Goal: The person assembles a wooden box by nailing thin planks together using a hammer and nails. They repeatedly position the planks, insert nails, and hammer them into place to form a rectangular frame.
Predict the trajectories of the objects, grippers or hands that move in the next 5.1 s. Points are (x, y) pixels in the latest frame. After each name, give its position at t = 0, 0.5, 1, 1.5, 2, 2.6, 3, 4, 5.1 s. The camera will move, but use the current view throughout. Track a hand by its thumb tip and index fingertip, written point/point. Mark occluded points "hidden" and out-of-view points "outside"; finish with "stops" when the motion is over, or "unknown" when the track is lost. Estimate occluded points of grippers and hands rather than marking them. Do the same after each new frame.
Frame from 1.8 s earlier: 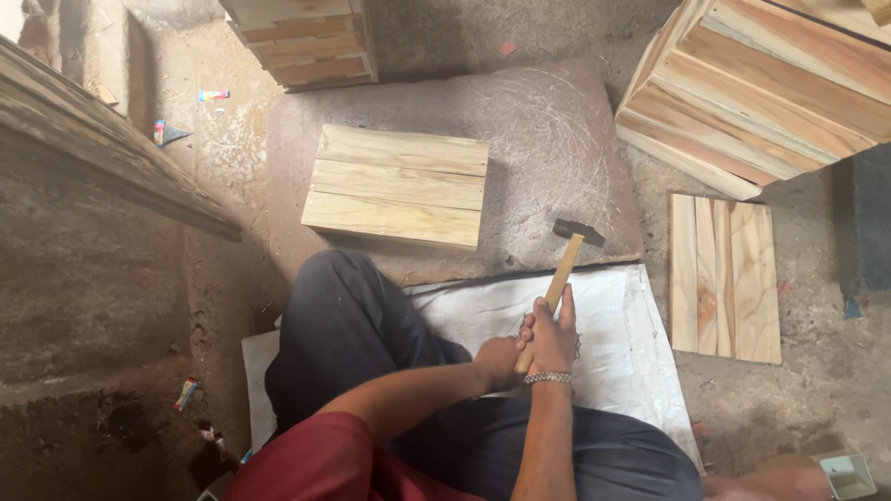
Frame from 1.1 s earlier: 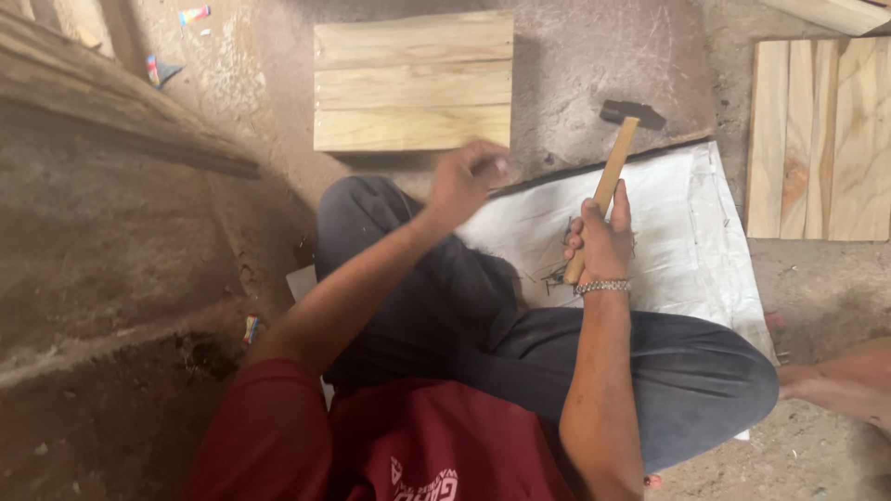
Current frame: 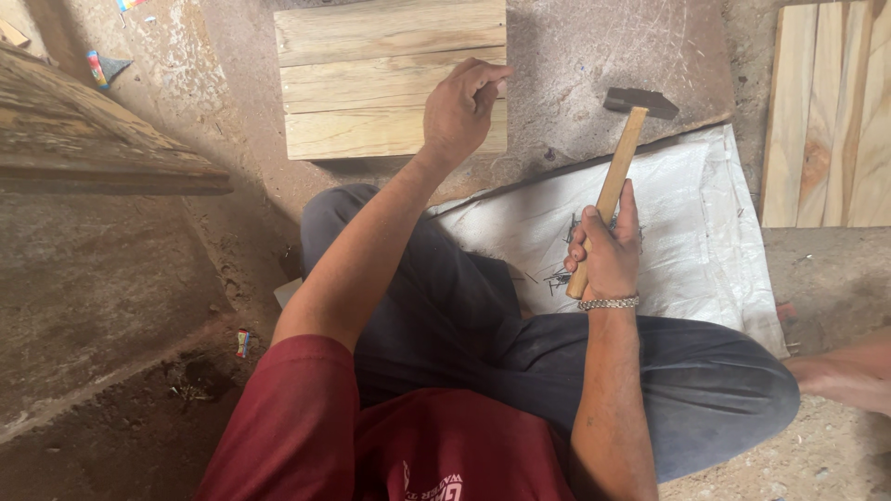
wooden-handled hammer: (620, 164) (556, 147) (528, 146) hidden hidden (598, 195) (599, 189) (588, 211) (607, 182)
left hand: (497, 81)/(507, 74) (502, 97)/(503, 46) (500, 99)/(474, 21) (485, 98)/(468, 40) (481, 88)/(466, 45) (494, 126)/(489, 108) (559, 271)/(562, 260) (513, 211)/(513, 192) (498, 75)/(505, 70)
right hand: (587, 211)/(625, 180) (538, 225)/(571, 177) (525, 212)/(552, 156) (569, 215)/(603, 167) (574, 215)/(616, 179) (561, 247)/(606, 209) (561, 238)/(608, 197) (559, 265)/(599, 216) (577, 236)/(616, 195)

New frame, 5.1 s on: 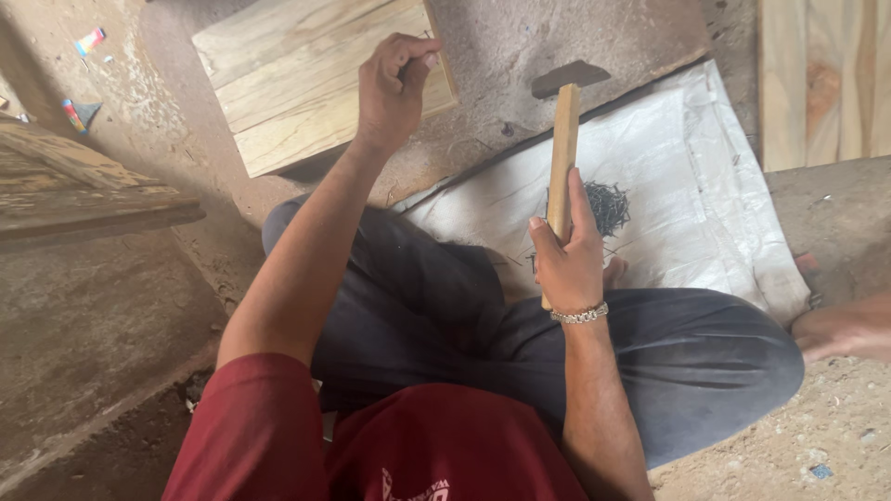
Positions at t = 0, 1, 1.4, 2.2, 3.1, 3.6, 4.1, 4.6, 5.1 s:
wooden-handled hammer: (562, 160) (495, 136) (462, 106) (464, 126) (478, 145) (484, 154) (562, 196) (585, 149) (568, 151)
pale wooden plank box: (323, 77) (323, 77) (323, 77) (323, 77) (323, 77) (323, 77) (323, 101) (318, 108) (318, 108)
left hand: (431, 57)/(437, 50) (444, 78)/(444, 38) (441, 79)/(405, 4) (441, 87)/(391, 1) (423, 80)/(400, 29) (426, 74)/(401, 31) (365, 13)/outside (519, 230)/(522, 218) (552, 275)/(554, 240)
right hand: (534, 224)/(578, 172) (488, 227)/(517, 170) (466, 205)/(485, 144) (477, 214)/(492, 150) (492, 220)/(513, 172) (484, 230)/(502, 178) (524, 243)/(580, 201) (546, 211)/(593, 169) (534, 200)/(582, 164)

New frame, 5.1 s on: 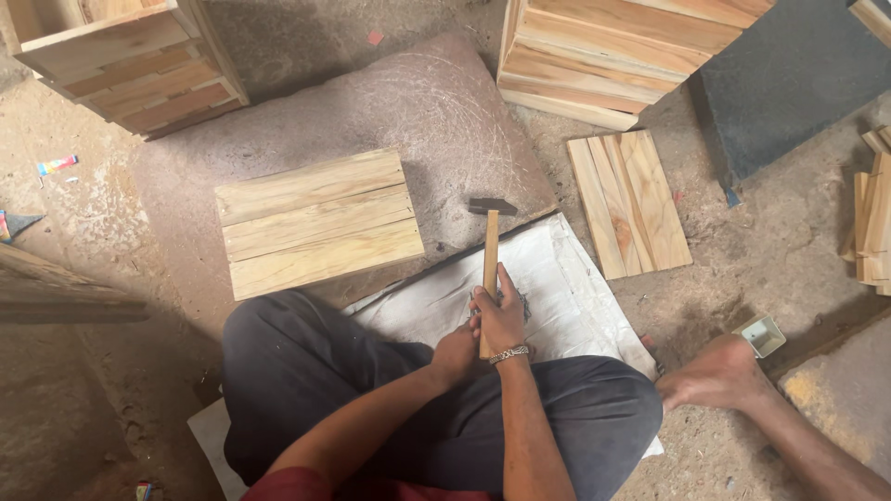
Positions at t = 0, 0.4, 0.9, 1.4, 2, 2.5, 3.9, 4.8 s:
wooden-handled hammer: (491, 256) (495, 256) (493, 255) (487, 287) (493, 260) (472, 249) (405, 193) (488, 248)
left hand: (493, 357)/(488, 330) (458, 352)/(459, 349) (462, 337)/(460, 332) (359, 165)/(359, 161) (366, 168)/(370, 165) (370, 173)/(374, 166) (361, 175)/(340, 145) (360, 157)/(340, 137)
right hand: (476, 290)/(500, 266) (477, 293)/(505, 267) (477, 271)/(502, 244) (392, 175)/(390, 176) (470, 302)/(510, 281) (467, 296)/(477, 278) (431, 257)/(438, 219) (484, 290)/(506, 263)

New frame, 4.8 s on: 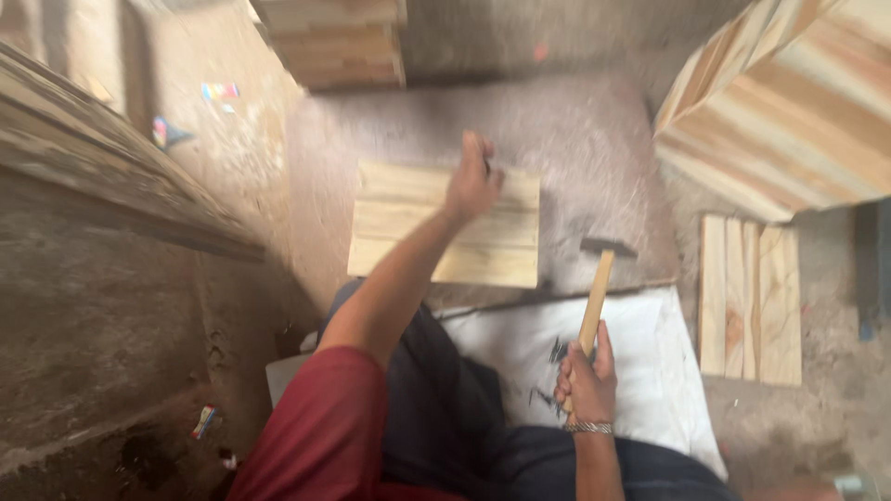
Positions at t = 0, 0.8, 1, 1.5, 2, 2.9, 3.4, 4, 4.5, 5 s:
wooden-handled hammer: (593, 306) (602, 310) (610, 305) (602, 287) (594, 256) (603, 290) (490, 229) (457, 175) (497, 153) (587, 159)
left hand: (498, 168)/(489, 144) (550, 413)/(554, 394) (541, 418)/(544, 404) (440, 221)/(441, 215) (409, 164)/(407, 157) (415, 168)/(417, 164) (420, 178)/(404, 141) (419, 176)/(385, 131) (406, 181)/(374, 137) (402, 172)/(384, 147)
right hand: (573, 344)/(599, 324) (574, 339)/(597, 318) (581, 338)/(606, 317) (569, 299)/(584, 284) (429, 175)/(425, 172) (577, 324)/(577, 323) (492, 294)/(515, 254) (462, 251)/(473, 215) (488, 248)/(507, 218) (516, 249)/(525, 232)

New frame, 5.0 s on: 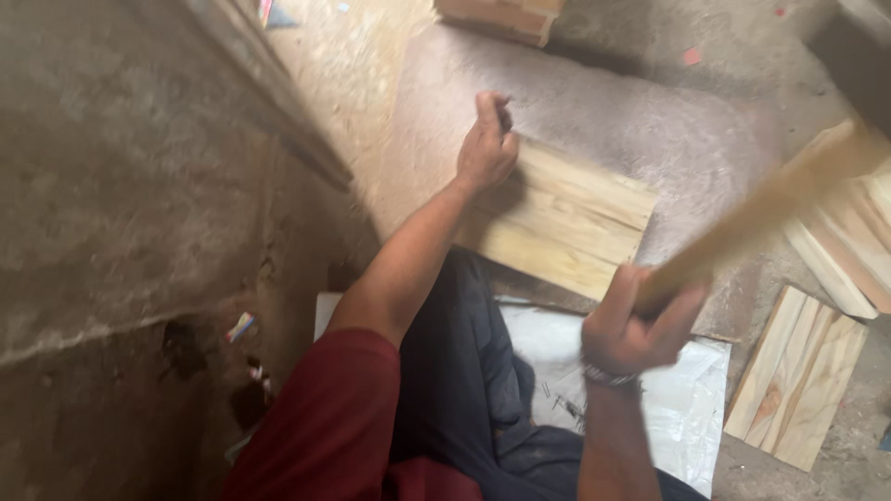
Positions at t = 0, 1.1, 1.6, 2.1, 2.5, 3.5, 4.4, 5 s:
wooden-handled hammer: (759, 212) (632, 310) (700, 351) (622, 360) (619, 359) (645, 353) (615, 362) (615, 353)
pale wooden plank box: (554, 217) (596, 190) (594, 238) (561, 242) (546, 230) stops
left hand: (505, 134)/(499, 100) (537, 156)/(512, 143) (586, 231)/(579, 218) (614, 237)/(611, 178) (603, 220)/(603, 176) (551, 392)/(550, 390) (603, 190)/(616, 185) (599, 196)/(608, 193)
right hand: (621, 272)/(643, 260) (589, 352)/(634, 325) (635, 384)/(684, 374) (578, 401)/(611, 380) (586, 400)/(608, 375) (594, 386)/(625, 378) (622, 207)/(618, 205) (582, 366)/(590, 365)

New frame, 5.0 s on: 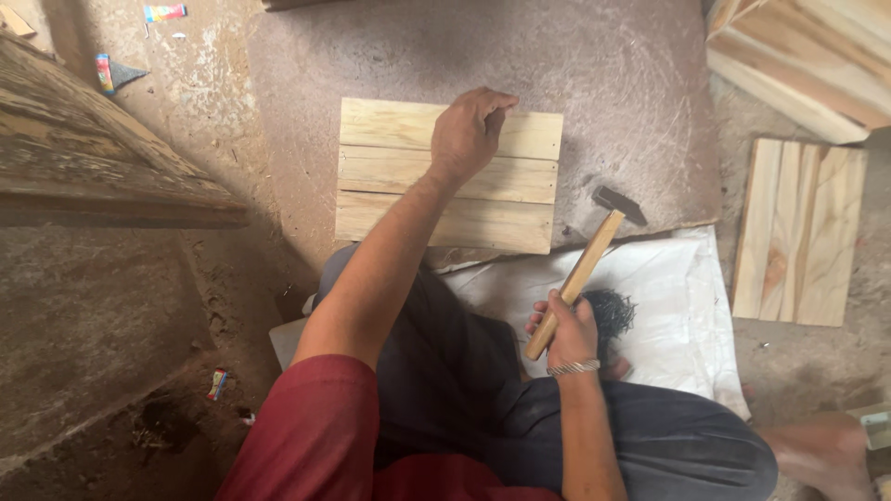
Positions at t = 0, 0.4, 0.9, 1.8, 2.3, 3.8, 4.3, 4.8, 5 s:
wooden-handled hammer: (585, 266) (587, 231) (592, 145) (663, 123) (647, 235) (622, 251) (630, 225) stops
pale wooden plank box: (448, 175) (448, 175) (448, 175) (448, 175) (448, 175) (448, 175) (448, 175) (464, 153) (465, 152)
left hand: (504, 110)/(513, 102) (506, 119)/(513, 79) (511, 124)/(495, 46) (492, 120)/(490, 56) (498, 114)/(498, 54) (495, 240)/(493, 222) (399, 76)/(400, 62) (402, 79)/(402, 67) (396, 79)/(401, 70)
right hand: (555, 291)/(569, 285) (565, 286)/(608, 246) (566, 229)/(601, 182) (601, 238)/(637, 203) (592, 302)/(649, 272) (585, 282)/(626, 260) (473, 105)/(464, 72) (436, 97)/(436, 63) (546, 191)/(583, 163)

